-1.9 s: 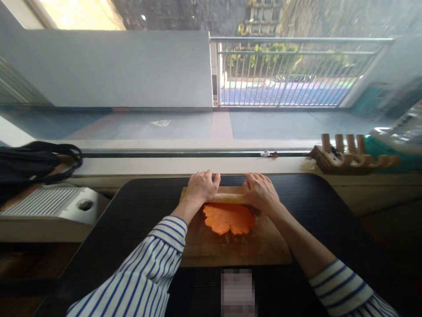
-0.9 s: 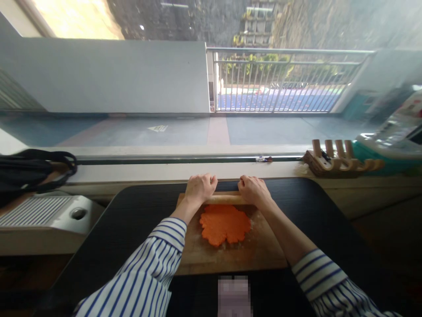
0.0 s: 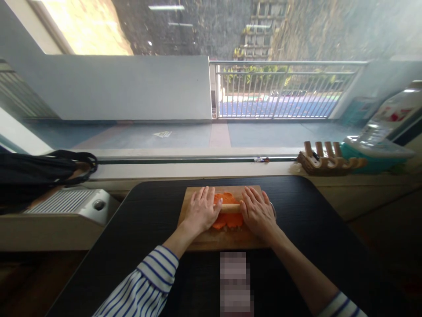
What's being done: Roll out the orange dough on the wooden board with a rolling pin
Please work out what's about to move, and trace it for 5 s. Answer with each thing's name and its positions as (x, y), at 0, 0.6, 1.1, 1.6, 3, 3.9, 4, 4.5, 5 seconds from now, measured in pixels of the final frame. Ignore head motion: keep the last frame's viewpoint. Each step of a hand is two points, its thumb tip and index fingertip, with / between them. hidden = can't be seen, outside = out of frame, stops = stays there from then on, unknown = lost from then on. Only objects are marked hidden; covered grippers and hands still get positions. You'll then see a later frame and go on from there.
wooden rolling pin: (229, 209) (232, 218) (239, 215) (240, 207) (240, 209) (239, 206) (240, 208) (238, 213) (238, 202)
left hand: (220, 200)/(213, 189) (221, 223)/(217, 210) (232, 219)/(227, 212) (233, 202)/(229, 189) (232, 203)/(227, 189) (231, 197)/(226, 185) (232, 200)/(226, 187) (232, 211)/(227, 194) (231, 194)/(225, 182)
right hand: (242, 202)/(241, 193) (250, 224)/(243, 213) (261, 221)/(253, 211) (253, 199)/(249, 195) (255, 201)/(254, 190) (252, 194)/(250, 187) (253, 199)/(252, 190) (254, 211)/(254, 197) (250, 190)/(247, 185)

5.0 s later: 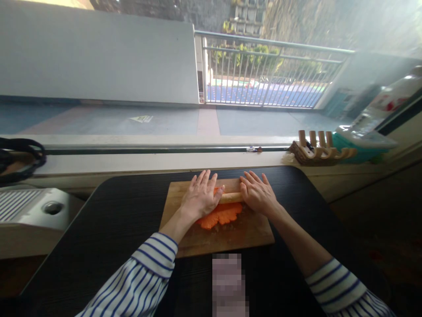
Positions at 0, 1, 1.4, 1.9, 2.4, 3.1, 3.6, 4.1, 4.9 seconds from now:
wooden rolling pin: (229, 197) (230, 213) (228, 212) (223, 208) (222, 200) (225, 209) (220, 201) (225, 211) (224, 202)
left hand: (222, 189)/(215, 176) (224, 217)/(220, 196) (222, 220)/(218, 209) (217, 211)/(211, 193) (215, 199)/(206, 182) (220, 214)/(212, 192) (217, 202)/(207, 183) (220, 209)/(212, 188) (218, 192)/(210, 178)
right hand: (243, 184)/(240, 178) (247, 218)/(243, 204) (244, 214)/(239, 204) (234, 198)/(233, 185) (228, 182)/(226, 173) (239, 197)/(238, 183) (232, 183)/(229, 174) (242, 204)/(242, 189) (237, 188)/(236, 178)

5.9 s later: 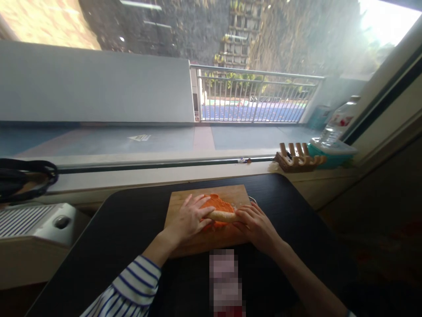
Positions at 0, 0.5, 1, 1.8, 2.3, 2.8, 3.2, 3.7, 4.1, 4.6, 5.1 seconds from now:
wooden rolling pin: (223, 217) (224, 212) (225, 207) (224, 212) (225, 207) (225, 206) (225, 209) (222, 216) (218, 216) (202, 216) (200, 223)
left hand: (211, 219)/(215, 211) (216, 206)/(215, 194) (219, 195)/(214, 186) (217, 202)/(213, 191) (217, 195)/(213, 185) unknown
right hand: (235, 223)/(234, 216) (235, 209)/(234, 200) (238, 197)/(236, 188) (237, 206)/(236, 195) (237, 196)/(234, 188) (238, 193)/(234, 184) (238, 200)/(236, 190) (237, 215)/(234, 205) (232, 220)/(232, 212) (215, 214)/(213, 209) (215, 211)/(211, 209)

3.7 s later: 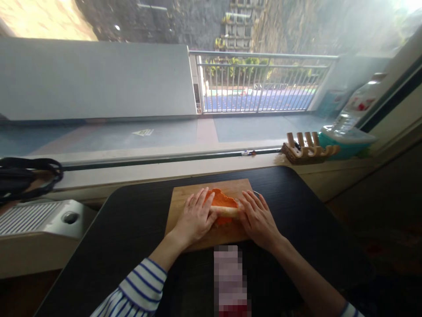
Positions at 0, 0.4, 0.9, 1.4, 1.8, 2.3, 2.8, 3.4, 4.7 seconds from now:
wooden rolling pin: (226, 211) (221, 212) (204, 212) (202, 219) (203, 217) (206, 222) (206, 213) (205, 187) (212, 199)
left hand: (217, 211)/(213, 194) (212, 219)/(209, 211) (196, 225)/(193, 218) (201, 230)/(194, 225) (189, 219)/(184, 210) (197, 227)/(193, 213) (199, 224)/(197, 214) (194, 219)/(189, 215) (187, 194)/(188, 186)
right hand: (241, 210)/(238, 200) (236, 216)/(235, 208) (217, 210)/(215, 205) (217, 207)/(214, 205) (206, 195)/(202, 190) (211, 203)/(207, 190) (215, 214)/(210, 205) (215, 193)/(219, 192) (226, 203)/(228, 201)

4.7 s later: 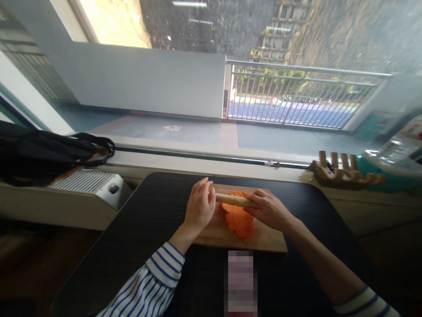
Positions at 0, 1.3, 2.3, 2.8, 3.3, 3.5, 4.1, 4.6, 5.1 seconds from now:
wooden rolling pin: (233, 200) (236, 212) (234, 204) (235, 200) (233, 200) (231, 205) (232, 212) (229, 210) (226, 209)
left hand: (212, 190)/(213, 183) (223, 204)/(223, 191) (223, 186)/(220, 178) (227, 177)/(225, 170) (225, 179)/(225, 172) (222, 189)/(221, 181) (218, 206)/(216, 197) (219, 213)/(215, 208) (212, 206)/(211, 204)
right hand: (246, 207)/(247, 206) (244, 220)/(244, 197) (245, 194)/(245, 186) (246, 192)/(247, 185) (245, 194)/(245, 185) (241, 202)/(243, 190) (247, 202)/(246, 193) (245, 201)/(243, 193) (240, 198)/(235, 189)

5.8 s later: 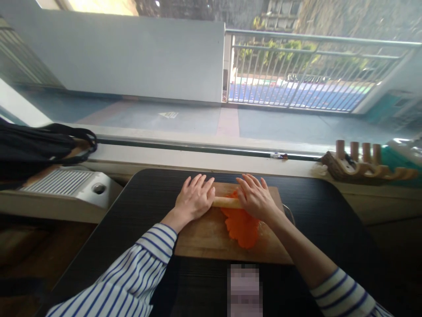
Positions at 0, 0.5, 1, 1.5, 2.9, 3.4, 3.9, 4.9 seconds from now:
wooden rolling pin: (226, 203) (224, 215) (230, 210) (226, 204) (226, 206) (225, 214) (229, 202) (233, 192)
left hand: (212, 190)/(213, 180) (213, 213)/(210, 200) (220, 214)/(215, 205) (220, 209)/(212, 193) (216, 205)/(212, 194) (218, 223)/(212, 205) (223, 194)/(213, 180) (229, 172)/(223, 168)
right hand: (239, 190)/(237, 180) (238, 209)/(235, 194) (241, 214)/(240, 199) (238, 193)/(236, 183) (240, 203)/(237, 191) (241, 218)/(237, 201) (240, 203)/(239, 190) (245, 189)/(243, 185)

